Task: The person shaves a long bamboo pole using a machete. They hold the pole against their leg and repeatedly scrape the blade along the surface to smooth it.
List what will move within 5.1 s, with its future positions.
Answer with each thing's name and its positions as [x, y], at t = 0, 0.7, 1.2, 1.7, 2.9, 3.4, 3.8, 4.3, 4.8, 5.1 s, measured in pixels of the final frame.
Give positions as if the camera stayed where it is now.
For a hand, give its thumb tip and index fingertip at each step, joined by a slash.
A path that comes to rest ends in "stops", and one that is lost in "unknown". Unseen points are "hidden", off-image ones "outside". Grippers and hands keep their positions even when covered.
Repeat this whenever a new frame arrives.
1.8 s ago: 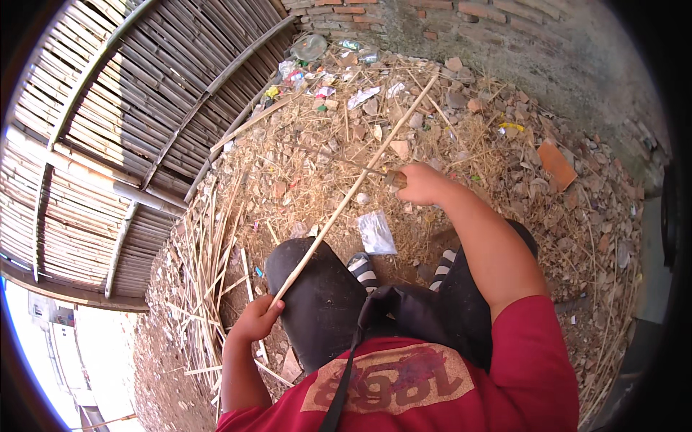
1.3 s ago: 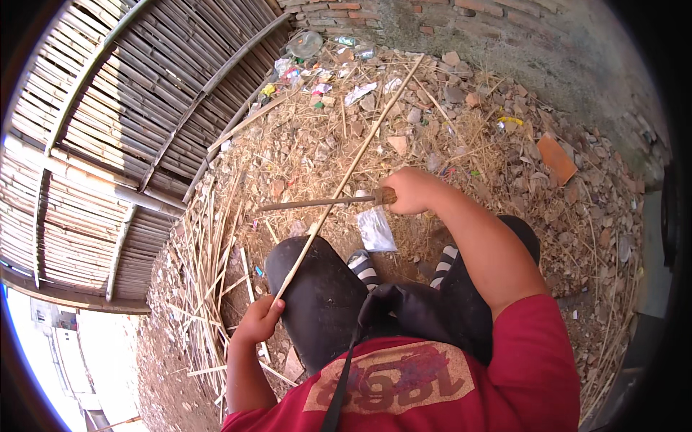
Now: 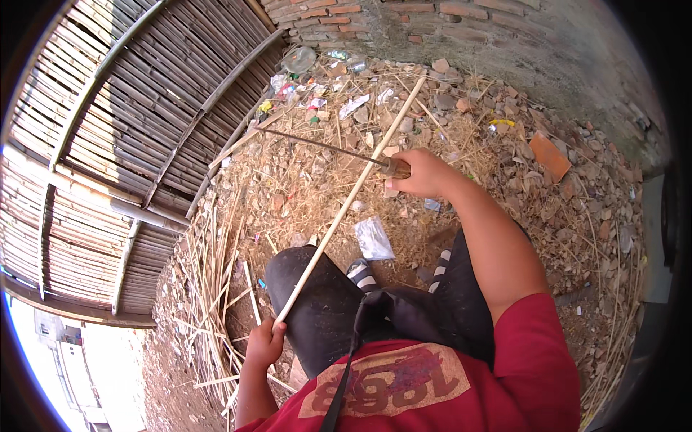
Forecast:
long pale bamboo strip: [342, 215] [334, 225] [329, 234] [328, 233] [327, 236] [320, 231] [314, 231] [313, 228] [316, 253] [318, 254]
machete with wooden handle: [339, 150] [361, 158] [335, 196] [362, 153] [366, 159] [361, 172] [349, 173] [337, 194] [342, 204] [340, 204]
right hand: [388, 189]/[392, 175] [407, 190]/[413, 183] [396, 206]/[395, 195] [409, 188]/[414, 184] [412, 192]/[419, 185] [405, 196]/[410, 189] [400, 197]/[405, 190] [387, 210]/[397, 195] [393, 212]/[396, 197] [394, 210]/[396, 197]

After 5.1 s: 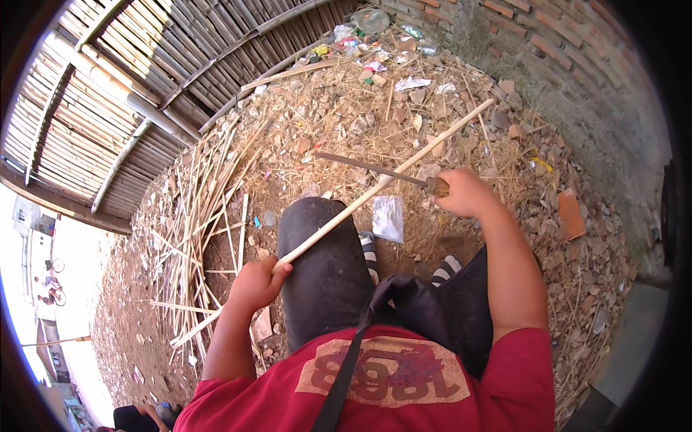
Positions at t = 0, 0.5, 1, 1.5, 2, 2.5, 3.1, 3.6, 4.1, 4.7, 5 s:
machete with wooden handle: [386, 172] [414, 155] [442, 155] [385, 168] [397, 171] [426, 146] [434, 134] [419, 158] [390, 159] [385, 176] [440, 151]
right hand: [437, 200]/[442, 189] [446, 198]/[451, 191] [459, 188]/[463, 184] [446, 197]/[447, 191] [446, 202]/[448, 194] [456, 193]/[461, 188] [456, 187]/[464, 185] [446, 193]/[446, 184] [440, 194]/[444, 186] [439, 199]/[446, 190] [458, 187]/[462, 181]

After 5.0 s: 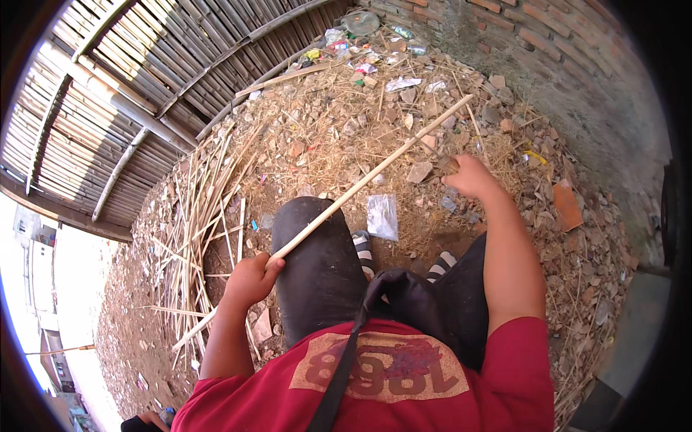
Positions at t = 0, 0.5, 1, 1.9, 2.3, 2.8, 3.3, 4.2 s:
machete with wooden handle: [426, 147] [421, 152] [386, 165] [390, 164] [390, 165] [407, 145] [420, 130] [431, 127]
right hand: [446, 181]/[450, 175] [442, 185]/[448, 178] [433, 198]/[437, 183] [437, 198]/[438, 187] [438, 198]/[440, 190] [446, 190]/[450, 185] [448, 184]/[456, 180] [453, 178]/[458, 172]

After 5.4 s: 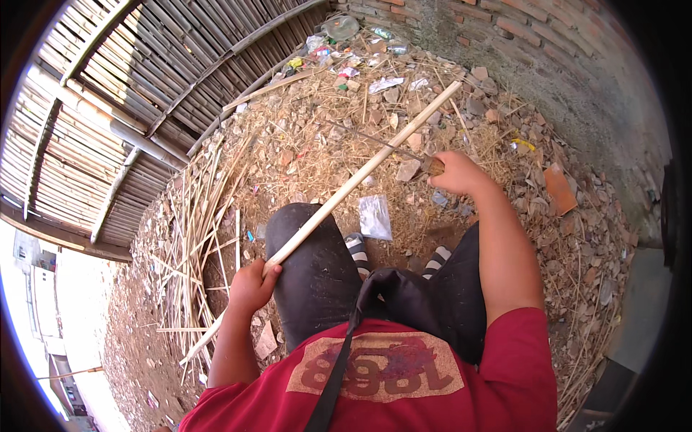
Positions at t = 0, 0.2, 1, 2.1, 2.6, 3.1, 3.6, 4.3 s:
long pale bamboo strip: [324, 211] [327, 207] [330, 201] [326, 213] [333, 200] [328, 207] [332, 194] [328, 194]
machete with wooden handle: [390, 146] [371, 160] [381, 155] [365, 166] [399, 141] [415, 133] [407, 140] [371, 162]
left hand: [279, 267]/[262, 276] [277, 265]/[262, 275] [270, 261]/[258, 273] [267, 255]/[256, 268] [269, 250]/[261, 261] [264, 247]/[256, 262] [265, 248]/[263, 262] [263, 246]/[263, 265]
right hand: [433, 183]/[436, 174] [423, 188]/[426, 175] [432, 185]/[434, 174] [420, 189]/[424, 181] [436, 186]/[441, 178] [441, 176]/[446, 173] [431, 178]/[435, 168] [410, 190]/[430, 182]

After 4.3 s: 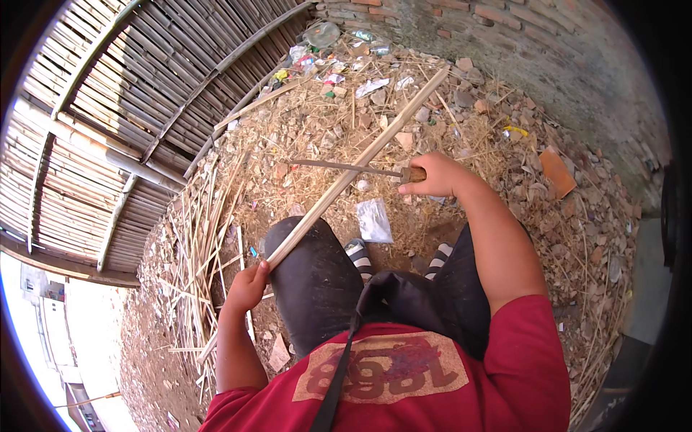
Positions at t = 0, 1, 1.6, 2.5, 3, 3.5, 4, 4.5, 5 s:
long pale bamboo strip: [322, 204] [319, 217] [329, 223] [324, 221] [325, 234] [324, 233] [326, 227] [330, 232] [327, 234]
machete with wooden handle: [361, 168] [342, 184] [345, 192] [355, 173] [351, 150] [360, 134] [336, 201] [357, 165] [339, 191]
left hand: [264, 262]/[266, 281] [283, 269]/[269, 279] [286, 274]/[276, 285] [286, 274]/[277, 284] [289, 286]/[272, 293] [260, 320]/[247, 320] [280, 314]/[268, 324] [281, 310]/[267, 320] [273, 325]/[264, 322]
right hand: [402, 193]/[422, 181] [398, 199]/[397, 190] [404, 203]/[402, 191] [406, 194]/[406, 183] [380, 195]/[386, 190] [383, 183]/[389, 180] [388, 211]/[393, 195] [404, 191]/[407, 187] [396, 200]/[399, 191]

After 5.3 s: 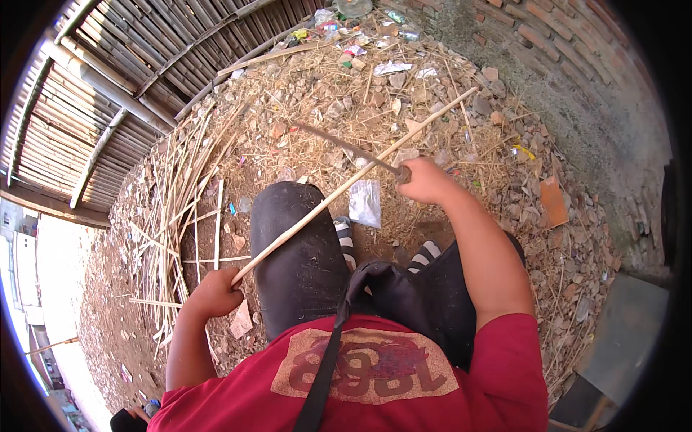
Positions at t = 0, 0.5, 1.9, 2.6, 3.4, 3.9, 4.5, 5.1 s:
long pale bamboo strip: [321, 206] [319, 198] [322, 216] [327, 208] [329, 202] [334, 191] [322, 205] [320, 207]
machete with wooden handle: [356, 150] [380, 143] [337, 187] [331, 193] [371, 151] [378, 139] [333, 182] [327, 188]
left hand: [236, 291]/[234, 286] [243, 292]/[238, 287] [255, 287]/[244, 287] [260, 283]/[242, 290] [260, 272]/[241, 278] [258, 275]/[241, 279] [263, 279]/[251, 289] [266, 277]/[253, 284]
right hand: [398, 188]/[403, 179] [406, 196]/[410, 191] [394, 209]/[394, 196] [392, 210]/[394, 200] [410, 199]/[415, 188] [416, 185]/[422, 174] [386, 212]/[392, 194] [385, 209]/[383, 202]

